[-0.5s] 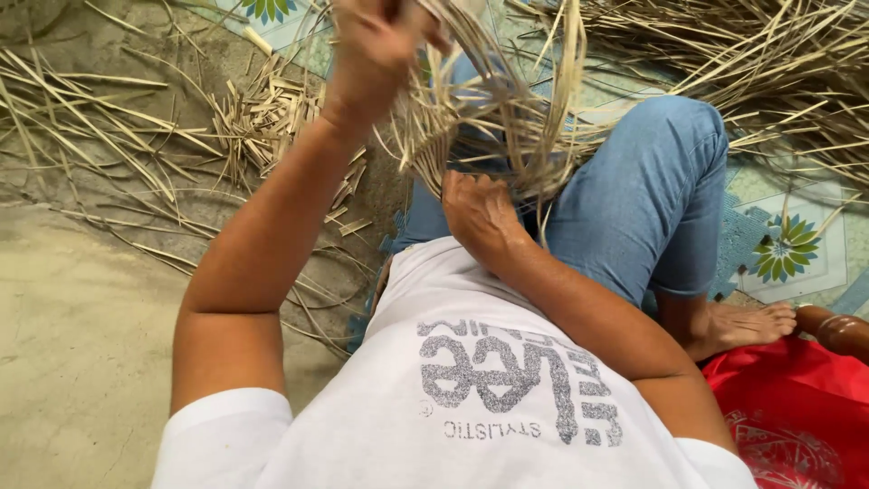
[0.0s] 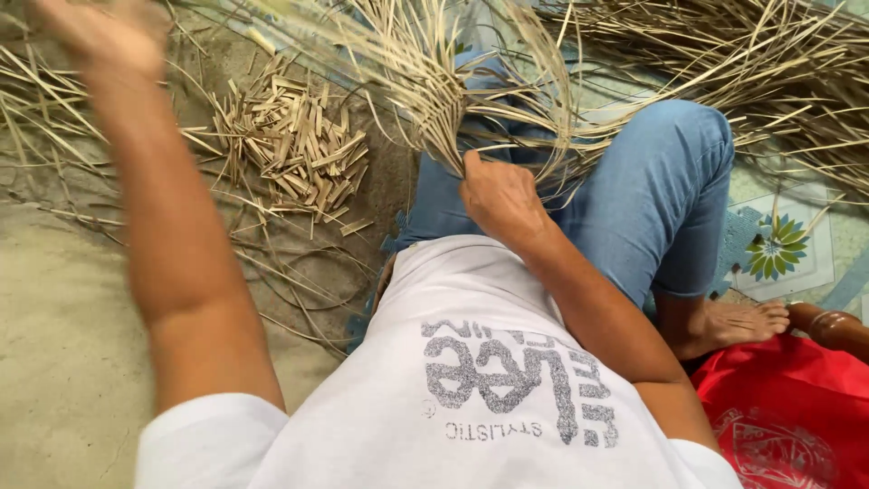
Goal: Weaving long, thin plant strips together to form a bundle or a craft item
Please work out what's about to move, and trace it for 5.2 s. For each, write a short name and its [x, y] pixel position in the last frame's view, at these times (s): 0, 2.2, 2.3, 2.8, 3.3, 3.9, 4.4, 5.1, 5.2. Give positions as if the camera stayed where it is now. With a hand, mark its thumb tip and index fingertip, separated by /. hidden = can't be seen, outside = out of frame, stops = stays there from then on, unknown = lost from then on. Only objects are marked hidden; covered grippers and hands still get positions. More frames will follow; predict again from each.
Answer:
partly woven bundle of plant strips: [455, 122] [350, 38] [401, 136] [460, 125] [467, 122] [466, 130] [468, 124] [470, 116] [466, 112]

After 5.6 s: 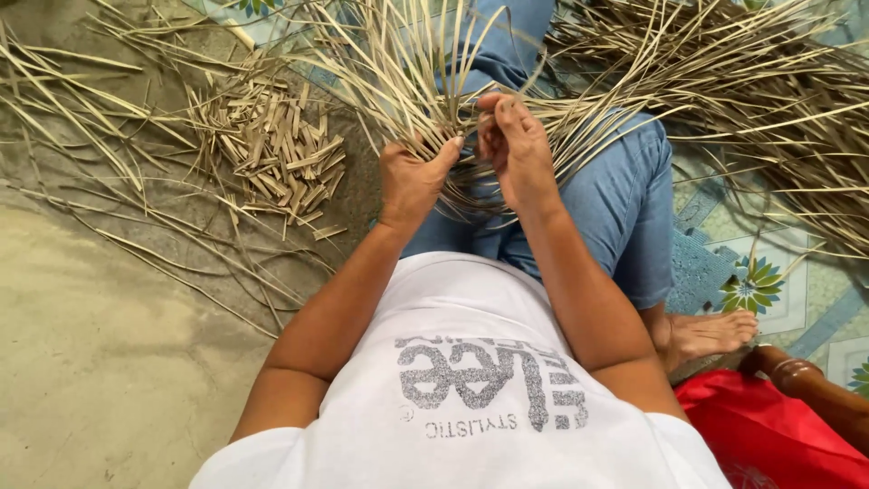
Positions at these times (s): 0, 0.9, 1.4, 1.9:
left hand: [464, 143]/[449, 130] [390, 167]/[408, 173] [467, 152]/[459, 151] [455, 169]/[455, 173]
right hand: [508, 102]/[485, 103] [353, 213]/[350, 213] [305, 270]/[305, 263] [422, 161]/[420, 124]

